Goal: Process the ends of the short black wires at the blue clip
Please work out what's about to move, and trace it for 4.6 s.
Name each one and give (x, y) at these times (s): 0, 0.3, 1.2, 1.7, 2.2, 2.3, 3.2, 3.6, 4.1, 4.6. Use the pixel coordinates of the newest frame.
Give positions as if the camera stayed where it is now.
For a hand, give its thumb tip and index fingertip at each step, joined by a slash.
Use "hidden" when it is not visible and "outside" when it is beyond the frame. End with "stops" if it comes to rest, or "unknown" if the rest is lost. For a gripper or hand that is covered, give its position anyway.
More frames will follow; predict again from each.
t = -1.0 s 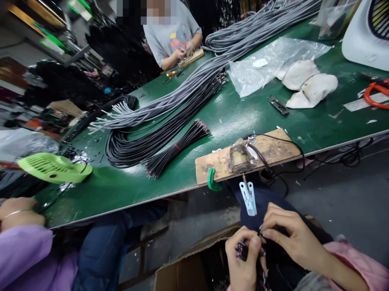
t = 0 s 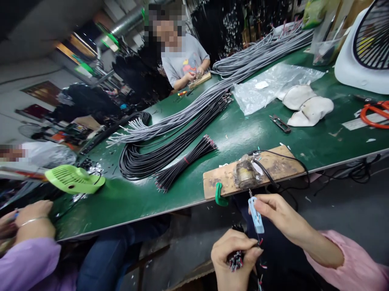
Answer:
bundle of short black wires: (236, 260) (240, 250) (249, 251) (249, 259) (249, 262) (247, 261) (242, 259) (237, 250) (241, 248) (253, 253)
left hand: (261, 246)/(258, 246) (262, 239)/(260, 241) (257, 247)/(259, 255) (262, 252)/(261, 260) (262, 252)/(266, 265) (258, 248)/(264, 263) (264, 257)/(264, 256) (263, 244)/(258, 244) (263, 239)/(263, 242) (270, 246)/(263, 254)
right hand: (251, 201)/(254, 217) (254, 199)/(251, 218) (272, 257)/(277, 271) (264, 243)/(267, 253) (266, 243)/(265, 249) (267, 254)/(264, 259) (260, 228)/(260, 236) (252, 201)/(248, 219) (266, 194)/(254, 214) (256, 235)/(262, 246)

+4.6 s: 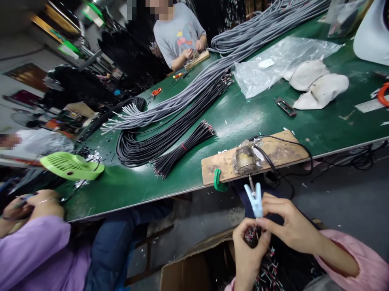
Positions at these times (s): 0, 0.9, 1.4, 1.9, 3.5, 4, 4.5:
bundle of short black wires: (252, 236) (247, 239) (247, 239) (244, 237) (245, 239) (246, 239) (236, 238)
left hand: (268, 230)/(261, 236) (258, 228)/(262, 237) (264, 230)/(266, 240) (258, 227)/(263, 239) (261, 231)/(260, 237) (261, 231)/(261, 238) (261, 227)/(258, 229)
right hand: (255, 219)/(261, 230) (265, 221)/(262, 226) (265, 222)/(265, 231) (259, 222)/(263, 230) (264, 223)/(262, 230) (262, 223)/(264, 231) (257, 187)/(253, 202)

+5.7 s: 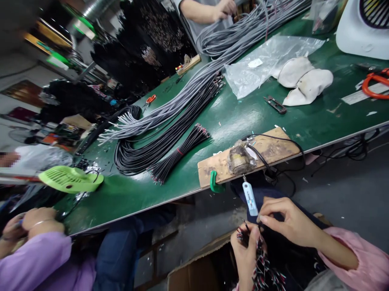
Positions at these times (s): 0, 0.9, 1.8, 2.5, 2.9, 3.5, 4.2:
bundle of short black wires: (244, 238) (246, 238) hidden (246, 238) (253, 238) (246, 241) (245, 238)
right hand: (258, 218)/(261, 228) (262, 223)/(262, 230) (250, 185)/(248, 203) (259, 222)/(260, 229) (257, 224)/(261, 231) (257, 229)/(260, 233) (260, 223)/(263, 232)

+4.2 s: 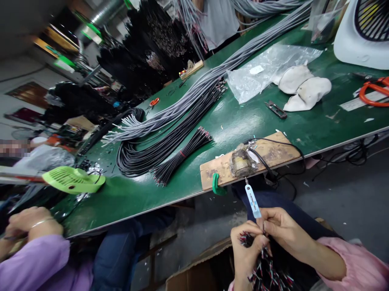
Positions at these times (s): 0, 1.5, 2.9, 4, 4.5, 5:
bundle of short black wires: (247, 240) (243, 241) (253, 247) (250, 242) (237, 243) (240, 233)
left hand: (265, 239)/(264, 239) (262, 226)/(261, 230) (264, 235)/(265, 239) (265, 228)/(268, 236) (260, 236)/(256, 234) (261, 224)/(258, 226)
right hand: (262, 225)/(264, 234) (263, 184)/(253, 202) (262, 225)/(265, 235) (264, 222)/(268, 233) (256, 191)/(245, 206) (259, 183)/(249, 199)

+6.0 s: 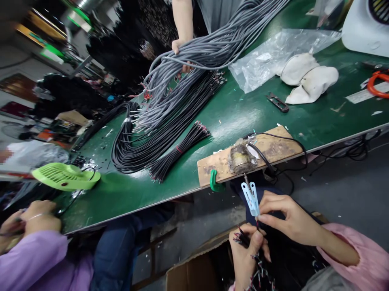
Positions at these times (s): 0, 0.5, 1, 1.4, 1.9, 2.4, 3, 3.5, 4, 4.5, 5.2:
bundle of short black wires: (244, 240) (244, 240) (242, 239) (241, 238) (244, 242) (238, 234) (241, 239) (248, 241) (247, 240) (245, 240) (241, 245)
right hand: (258, 217)/(259, 225) (261, 217)/(259, 222) (267, 224)/(256, 221) (267, 230)/(253, 224) (259, 222)/(261, 231) (253, 186)/(244, 204) (263, 199)/(260, 209) (261, 211)/(263, 221) (264, 218)/(265, 227) (264, 221)/(260, 225) (253, 188)/(249, 205)

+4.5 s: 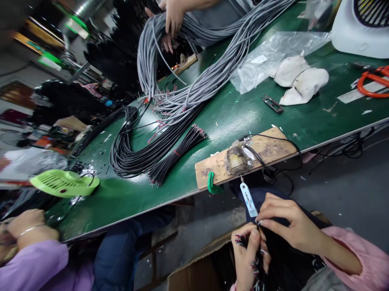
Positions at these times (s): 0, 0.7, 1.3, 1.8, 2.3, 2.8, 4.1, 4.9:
bundle of short black wires: (243, 241) (239, 246) (237, 237) (237, 241) (248, 232) (239, 237) (237, 235) (256, 235)
left hand: (256, 228)/(264, 242) (259, 235)/(260, 235) (258, 221)/(259, 226) (257, 225)/(260, 230) unknown
right hand: (261, 221)/(257, 226) (248, 189)/(246, 206) (245, 187)/(243, 203) (257, 180)/(251, 200) (248, 230)/(251, 234) (255, 214)/(257, 221) (246, 186)/(243, 202) (254, 220)/(259, 228)

